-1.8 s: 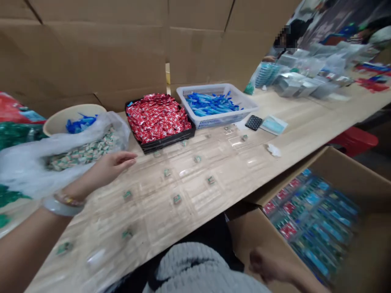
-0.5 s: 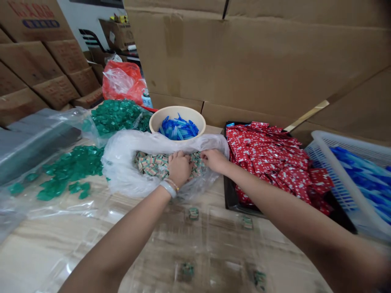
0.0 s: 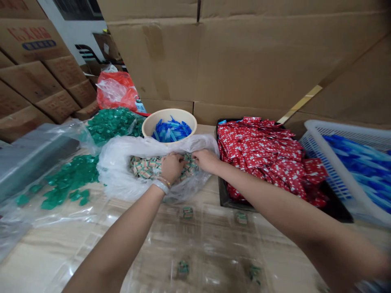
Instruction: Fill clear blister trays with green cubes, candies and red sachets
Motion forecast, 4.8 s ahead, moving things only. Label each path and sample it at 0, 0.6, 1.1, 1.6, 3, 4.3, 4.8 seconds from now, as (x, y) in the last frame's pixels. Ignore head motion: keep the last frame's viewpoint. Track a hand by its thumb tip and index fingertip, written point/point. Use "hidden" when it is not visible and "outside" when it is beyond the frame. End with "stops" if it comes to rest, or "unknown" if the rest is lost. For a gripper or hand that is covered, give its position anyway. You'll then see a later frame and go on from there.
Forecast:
right hand: (196, 160)/(193, 160) (190, 161)/(189, 160) (189, 160)/(187, 158) (191, 162)/(189, 160) (191, 164)/(189, 166) (188, 161)/(187, 163) unknown

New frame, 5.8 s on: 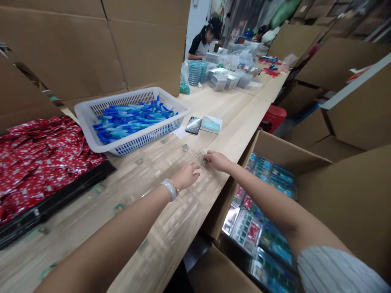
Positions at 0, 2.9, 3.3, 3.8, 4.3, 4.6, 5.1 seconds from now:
left hand: (199, 174)/(201, 169) outside outside outside outside outside outside
right hand: (208, 163)/(204, 161) outside outside outside outside outside outside

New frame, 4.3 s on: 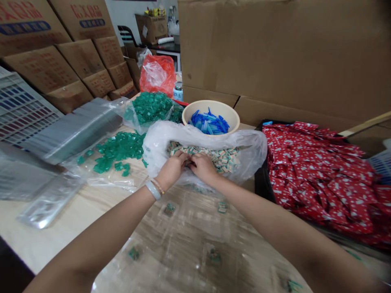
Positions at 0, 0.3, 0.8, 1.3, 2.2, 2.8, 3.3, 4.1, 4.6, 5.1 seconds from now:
left hand: (186, 162)/(193, 157) (180, 155)/(182, 154) (182, 159)/(182, 161) (185, 162)/(188, 163) (190, 156)/(191, 156) (191, 155)/(194, 156) (195, 162)/(198, 158) (196, 160)/(202, 156) (195, 158)/(200, 155) (193, 163)/(198, 160)
right hand: (189, 164)/(189, 163) (191, 163)/(189, 163) (190, 162)/(187, 162) (192, 163)/(188, 156) (197, 163)/(195, 162) (200, 161)/(198, 160) (204, 161)/(198, 158) (205, 161)/(201, 160) (212, 166)/(208, 166) (204, 160)/(202, 160)

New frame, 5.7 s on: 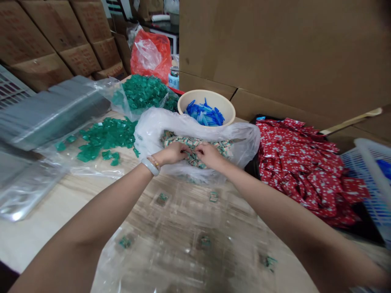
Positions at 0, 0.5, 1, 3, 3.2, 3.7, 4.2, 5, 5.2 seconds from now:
small green and beige wrapped candy: hidden hidden hidden (260, 184) outside outside outside outside outside
small green and beige wrapped candy: hidden hidden (200, 147) (345, 217) hidden outside outside outside outside
left hand: (186, 155)/(191, 155) (185, 153)/(189, 152) (194, 152)/(200, 150) (262, 190)/(254, 182) outside outside outside outside outside
right hand: (198, 152)/(195, 154) (199, 153)/(197, 154) (200, 151)/(199, 149) (370, 235)/(363, 232) unknown

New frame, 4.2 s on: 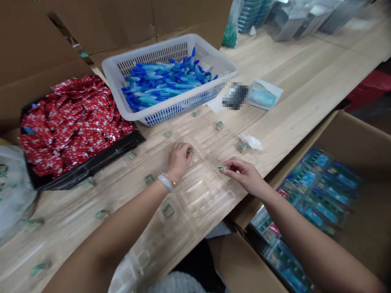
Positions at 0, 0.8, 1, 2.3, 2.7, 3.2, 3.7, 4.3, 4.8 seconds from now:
small green and beige wrapped candy: (222, 168) (215, 178) (214, 177) (216, 182) stops
left hand: (192, 153)/(194, 150) (193, 158)/(195, 151) (206, 173)/(208, 171) (212, 186)/(214, 187) (190, 162)/(192, 159) (187, 155)/(189, 153) (191, 163)/(195, 157) (214, 193)/(217, 191) (210, 189)/(214, 188)
right hand: (222, 170)/(221, 168) (217, 181)/(213, 181) (220, 180)/(214, 178) (220, 184)/(217, 184) (215, 170)/(213, 172) (194, 153)/(193, 154) (208, 153)/(207, 156) (222, 189)/(216, 185) (220, 186)/(217, 181)

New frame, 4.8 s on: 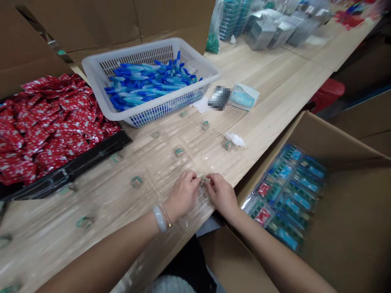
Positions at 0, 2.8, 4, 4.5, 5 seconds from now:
small green and beige wrapped candy: (227, 145) (230, 146) (226, 146) (160, 183) (160, 183)
right hand: (207, 182)/(205, 178) (234, 146)/(227, 140) (233, 145)/(227, 143) unknown

